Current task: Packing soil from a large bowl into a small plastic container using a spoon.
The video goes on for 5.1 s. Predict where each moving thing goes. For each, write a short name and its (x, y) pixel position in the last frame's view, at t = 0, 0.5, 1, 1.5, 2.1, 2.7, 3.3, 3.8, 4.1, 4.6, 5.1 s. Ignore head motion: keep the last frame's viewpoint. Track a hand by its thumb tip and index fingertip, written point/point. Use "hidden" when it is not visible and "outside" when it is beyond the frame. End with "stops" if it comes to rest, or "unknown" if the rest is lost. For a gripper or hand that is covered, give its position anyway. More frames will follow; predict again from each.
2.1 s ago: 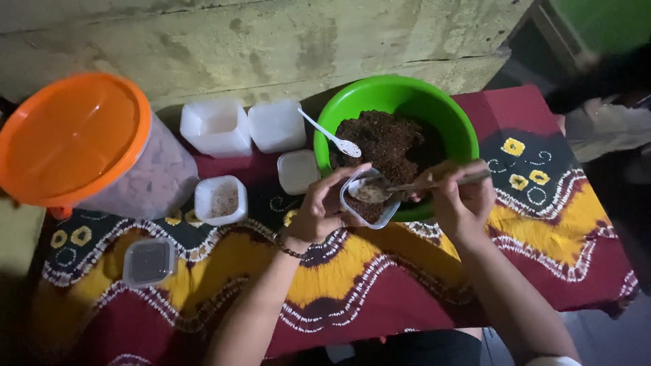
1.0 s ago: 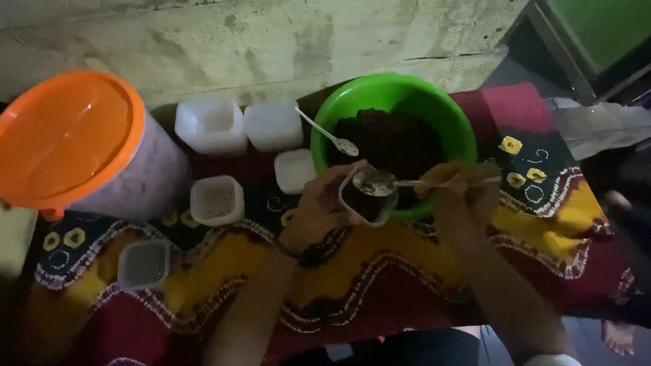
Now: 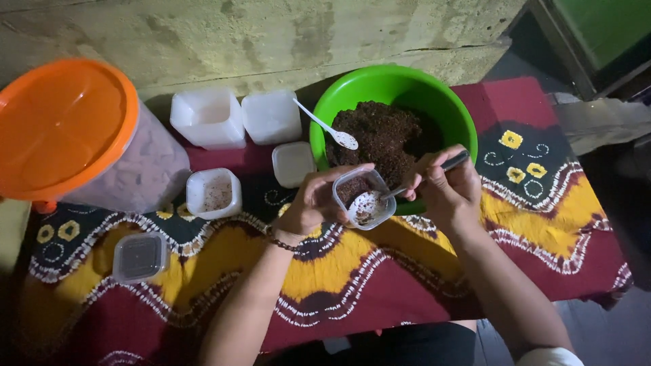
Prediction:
small clear plastic container of soil: (364, 198) (361, 197) (361, 189) (365, 182) (366, 179) (366, 175) (368, 177) (369, 180) stops
metal spoon: (409, 187) (410, 183) (409, 186) (408, 185) (407, 190) (408, 191) (409, 201) (414, 190) stops
left hand: (349, 221)/(366, 166) (346, 221)/(364, 165) (350, 218)/(356, 154) (365, 213)/(350, 152) (375, 209)/(347, 152) (377, 201)/(342, 159) (381, 195)/(341, 164) (384, 205)/(344, 166) (385, 208)/(347, 166) (386, 212)/(355, 163) (381, 214)/(353, 161)
right hand: (436, 165)/(436, 163) (448, 167)/(447, 164) (444, 181)/(441, 181) (438, 187)/(440, 186) (429, 203)/(432, 196) (433, 195)/(435, 192) (424, 217)/(424, 212) (449, 200)/(449, 195) (451, 194)/(452, 193) (445, 189)/(446, 190) (450, 186)/(446, 187)

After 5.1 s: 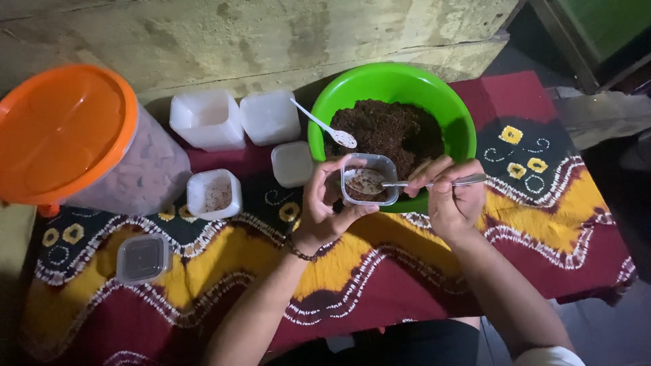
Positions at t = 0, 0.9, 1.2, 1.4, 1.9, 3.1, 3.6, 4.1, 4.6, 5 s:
small clear plastic container of soil: (368, 181) (368, 190) (369, 193) (366, 191) (366, 188) (370, 198) (369, 198) (365, 193) (364, 187) (363, 182)
left hand: (378, 211)/(349, 159) (367, 218)/(357, 162) (363, 217)/(362, 162) (359, 214)/(360, 161) (363, 213)/(363, 158) (356, 223)/(372, 173) (356, 215)/(376, 171) (348, 209)/(366, 167) (365, 218)/(353, 159) (372, 212)/(347, 147)
right hand: (446, 182)/(444, 183) (448, 170)/(445, 174) (441, 171)/(438, 178) (434, 176)/(433, 181) (443, 170)/(442, 175) (447, 154)/(442, 155) (441, 160)/(438, 158) (443, 172)/(439, 171) (443, 198)/(444, 192) (444, 203)/(443, 194)

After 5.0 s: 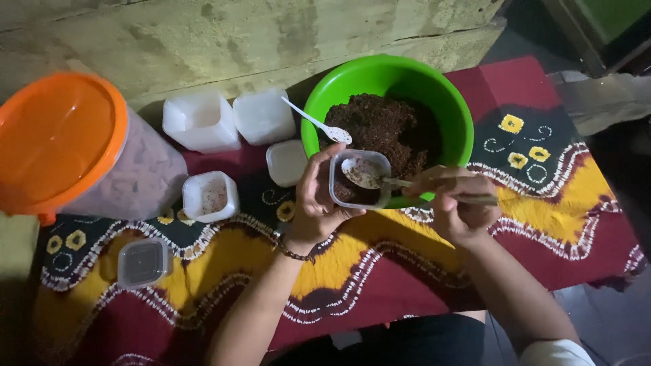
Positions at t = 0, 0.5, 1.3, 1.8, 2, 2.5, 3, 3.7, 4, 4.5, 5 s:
small clear plastic container of soil: (360, 180) (362, 174) (360, 177) (359, 176) (361, 176) (359, 176) (339, 170) (319, 157) (324, 157) (333, 156) (337, 157)
metal spoon: (412, 186) (406, 190) (397, 204) (400, 199) (402, 195) (431, 182) (445, 133) (439, 127) (437, 134) (431, 141) (431, 136)
left hand: (370, 211)/(344, 145) (378, 202)/(344, 155) (377, 194)/(342, 160) (372, 189)/(342, 159) (370, 186)/(346, 160) (367, 192)/(345, 152) (363, 194)/(328, 146) (348, 167)/(302, 134) (350, 168)/(309, 135) (356, 170)/(317, 137) (358, 173)/(318, 138)
right hand: (443, 201)/(443, 191) (429, 207)/(424, 200) (412, 230)/(409, 217) (422, 216)/(413, 211) (429, 205)/(420, 203) (475, 191)/(460, 191) (479, 128)/(468, 124) (442, 119)/(434, 110) (434, 129)/(432, 125) (430, 132)/(427, 132) (442, 130)/(439, 129)

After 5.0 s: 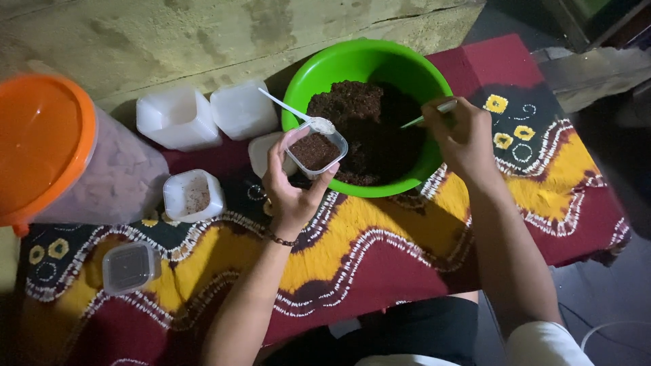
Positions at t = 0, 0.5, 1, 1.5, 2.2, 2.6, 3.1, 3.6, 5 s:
small clear plastic container of soil: (316, 149) (319, 151) (327, 155) (342, 161) (348, 167) (345, 168) (348, 170) (354, 179) (353, 174)
metal spoon: (414, 122) (418, 118) (424, 114) (433, 111) (396, 145) (395, 160) (411, 149) (402, 149) (411, 147)
left hand: (340, 164)/(296, 131) (344, 166)/(303, 132) (349, 170)/(309, 134) (364, 181)/(328, 141) (373, 185)/(330, 152) (372, 188)/(334, 151) (373, 193)/(332, 155) stops
right hand: (425, 115)/(421, 113) (435, 103)/(436, 101) (446, 94)/(449, 100) (455, 89)/(458, 94) (418, 131)/(420, 125) (421, 157)/(422, 155) (447, 130)/(447, 130) (431, 132)/(434, 130) (446, 123)/(448, 120)

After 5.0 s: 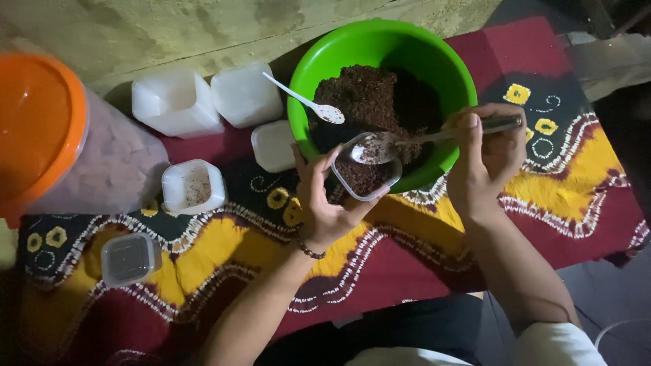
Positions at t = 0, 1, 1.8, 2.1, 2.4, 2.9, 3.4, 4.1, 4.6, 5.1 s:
small clear plastic container of soil: (366, 167) (364, 172) (363, 173) (358, 172) (359, 171) (360, 169) (347, 155) (333, 149) (332, 147) (338, 147)
metal spoon: (430, 138) (423, 148) (436, 151) (422, 161) (427, 149) (424, 154) (425, 119) (427, 120) (439, 110) (451, 103)
left hand: (390, 190)/(346, 150) (388, 194)/(351, 150) (382, 196)/(345, 151) (384, 195)/(346, 149) (380, 194)/(340, 149) (378, 193)/(340, 148) (372, 177)/(325, 134) (357, 166)/(312, 131) (358, 164)/(312, 129) (363, 166)/(320, 132)
right hand: (472, 113)/(474, 110) (457, 120)/(455, 114) (488, 146)/(489, 144) (458, 184)/(439, 181) (459, 176)/(446, 170) (463, 188)/(446, 182) (433, 105)/(435, 113) (436, 105)/(445, 113) (455, 90)/(458, 94) (481, 79)/(485, 89)

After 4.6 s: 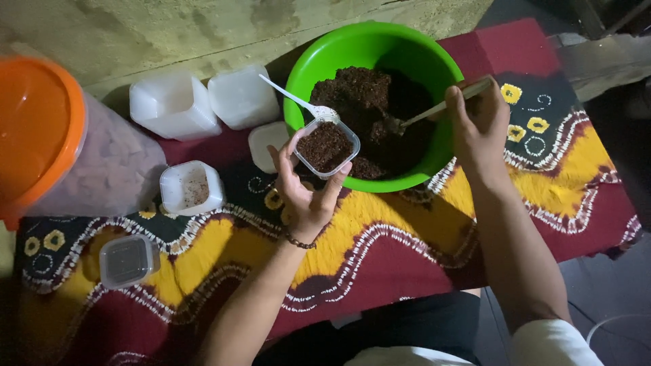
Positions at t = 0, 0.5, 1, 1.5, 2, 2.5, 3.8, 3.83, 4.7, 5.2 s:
small clear plastic container of soil: (327, 147) (332, 148) (339, 150) (336, 149) (338, 148) (335, 148) (338, 151) (338, 151) (324, 142) (321, 132)
metal spoon: (431, 111) (443, 104) (464, 93) (465, 74) (412, 102) (401, 124) (386, 110) (388, 109) (371, 80) (380, 75)
left hand: (352, 164)/(307, 130) (358, 166)/(314, 133) (360, 169)/(322, 133) (352, 171)/(316, 134) (354, 169)/(317, 134) (366, 167)/(322, 144) (362, 171)/(319, 136) (359, 171)/(318, 137) (335, 176)/(306, 112) (296, 166)/(317, 96)
right hand: (446, 92)/(449, 95) (471, 81)/(475, 90) (499, 67)/(506, 72) (496, 43)/(507, 45) (435, 79)/(447, 84) (430, 109)/(430, 111) (407, 88)/(409, 86) (411, 85)/(415, 83) (390, 47)/(399, 45) (416, 22)/(417, 6)

